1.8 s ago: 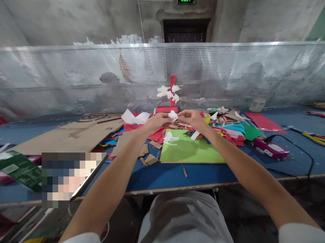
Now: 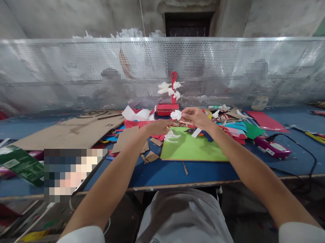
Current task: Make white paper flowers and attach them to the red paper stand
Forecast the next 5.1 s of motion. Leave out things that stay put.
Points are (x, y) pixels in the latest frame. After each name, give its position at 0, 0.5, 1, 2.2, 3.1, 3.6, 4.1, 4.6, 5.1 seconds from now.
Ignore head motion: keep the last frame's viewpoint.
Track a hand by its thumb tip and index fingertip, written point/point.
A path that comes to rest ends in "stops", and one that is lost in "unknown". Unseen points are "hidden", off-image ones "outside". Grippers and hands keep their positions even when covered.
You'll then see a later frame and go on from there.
white paper flower: (176, 115) (174, 119) (174, 123) (178, 121) (175, 118) (176, 114) (178, 113) (180, 113) (176, 118)
white paper petal: hidden hidden hidden (169, 135) (171, 117) hidden hidden hidden hidden
left hand: (169, 130)/(175, 128) (169, 124)/(170, 123) (175, 117)/(176, 118) (167, 133)/(169, 133) (174, 122)/(177, 121) (174, 118)/(174, 114) (176, 116)/(175, 115) (165, 131)/(170, 131) (169, 134)/(170, 135)
right hand: (183, 115)/(182, 114) (181, 119)/(180, 116) (179, 122)/(177, 112) (183, 119)/(182, 116) (180, 117)/(179, 115) (180, 115)/(180, 113) (181, 114)/(181, 112) (185, 114)/(185, 111) (181, 118)/(181, 116)

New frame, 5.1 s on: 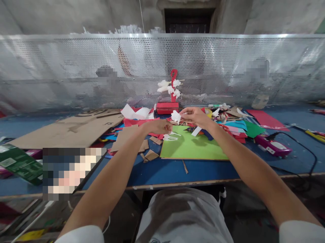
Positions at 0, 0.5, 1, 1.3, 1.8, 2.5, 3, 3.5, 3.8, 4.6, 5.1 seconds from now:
white paper flower: (176, 117) (176, 117) (174, 120) (174, 123) (174, 122) (175, 123) (177, 122) (176, 122) (176, 118) (175, 115) (174, 114)
white paper petal: (174, 133) (171, 130) (170, 121) (173, 109) (178, 117) (178, 119) hidden hidden hidden hidden hidden
left hand: (169, 133)/(170, 133) (165, 132)/(168, 130) (169, 122)/(167, 123) (170, 110)/(173, 108) (172, 117)/(175, 117) (173, 119)/(179, 119) (176, 120)/(179, 119) (178, 119)/(179, 119) (181, 122)/(180, 116) (181, 117)/(180, 114) (180, 116)/(180, 114)
right hand: (182, 116)/(181, 114) (182, 117)/(181, 115) (179, 119)/(178, 118) (178, 122)/(178, 121) (178, 121)/(177, 119) (178, 120)/(178, 119) (179, 118)/(180, 116) (180, 118)/(180, 117) (181, 117)/(180, 116) (182, 114)/(182, 113) (182, 114)/(183, 113)

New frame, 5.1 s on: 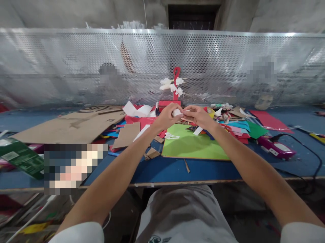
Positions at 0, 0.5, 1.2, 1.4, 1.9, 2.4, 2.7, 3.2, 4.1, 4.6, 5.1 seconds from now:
white paper flower: (177, 113) (176, 112) (182, 112) (179, 114) (177, 119) (176, 121) (177, 121) (183, 117) (180, 117) (178, 117) (178, 121)
white paper petal: hidden hidden (168, 134) (169, 133) (172, 129) (176, 110) (182, 115) hidden hidden hidden hidden
white paper petal: hidden hidden hidden hidden (170, 135) (170, 135) (170, 135) (170, 135) (170, 136) (171, 112) (180, 114)
left hand: (183, 115)/(182, 113) (182, 114)/(181, 112) (170, 128)/(173, 126) (167, 135)/(173, 131) (167, 127)/(170, 128) (173, 111)/(175, 111) (175, 116)/(179, 117) (176, 105)/(179, 106) (168, 134)/(171, 135) (168, 112)/(170, 112) (175, 113)/(179, 113)
right hand: (185, 112)/(185, 111) (183, 115)/(181, 111) (188, 113)/(187, 110) (186, 114)/(185, 112) (183, 117)/(182, 116) (181, 119)/(181, 113) (181, 118)/(181, 113) (189, 116)/(188, 113) (187, 116)/(186, 114) (184, 116)/(183, 114) (182, 119)/(180, 117)

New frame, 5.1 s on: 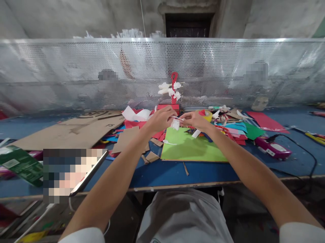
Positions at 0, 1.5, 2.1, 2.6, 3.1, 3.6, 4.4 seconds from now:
white paper flower: (176, 124) (181, 116) (188, 118) (179, 119) (178, 114) (176, 115) (185, 112)
white paper petal: (167, 142) (167, 142) (167, 142) (167, 143) (175, 125) (173, 119) hidden
left hand: (173, 117)/(177, 117) (178, 121)/(186, 107) (175, 120)/(180, 109) (165, 143)/(167, 141) (172, 129)/(174, 129) (174, 123)/(178, 121) (179, 118)/(181, 111)
right hand: (180, 122)/(178, 120) (187, 115)/(186, 113) (191, 115)/(190, 112) (185, 117)/(185, 115) (183, 114)/(182, 112) (182, 115)/(180, 113) (186, 114)/(186, 111)

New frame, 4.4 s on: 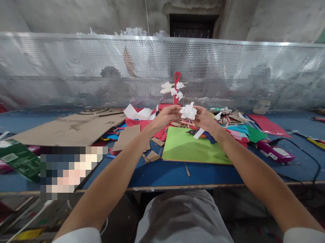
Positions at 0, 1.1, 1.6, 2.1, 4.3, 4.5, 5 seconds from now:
white paper flower: (188, 112) (176, 114) stops
thin wire tie: hidden hidden hidden hidden hidden (186, 105) (179, 108)
left hand: (182, 118)/(184, 111) (184, 115)/(183, 115) (180, 117)/(180, 116) (178, 118)/(178, 118) (176, 117)/(178, 118) (174, 116)/(175, 118) (174, 115)/(175, 117)
right hand: (189, 115)/(189, 111) (183, 116)/(183, 114) (180, 117)/(179, 116) (178, 118)/(178, 117) unknown

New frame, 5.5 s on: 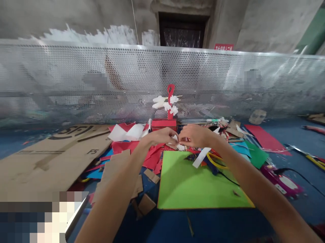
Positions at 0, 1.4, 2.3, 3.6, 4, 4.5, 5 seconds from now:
white paper flower: (179, 144) (178, 120) (184, 132) (175, 134) (183, 118) (186, 121) (183, 117)
thin wire tie: (178, 140) (179, 122) (185, 130) hidden hidden hidden hidden
left hand: (177, 145)/(178, 145) (180, 121)/(179, 119) (186, 134)/(185, 132) (180, 135)/(184, 128) (182, 129)/(182, 126) (180, 124)/(180, 124) (181, 126)/(180, 130)
right hand: (181, 143)/(182, 144) (184, 125)/(184, 129) (189, 127)/(186, 130) (182, 134)/(187, 129) (187, 123)/(190, 121) (187, 126)/(188, 124) (187, 123)/(190, 120)

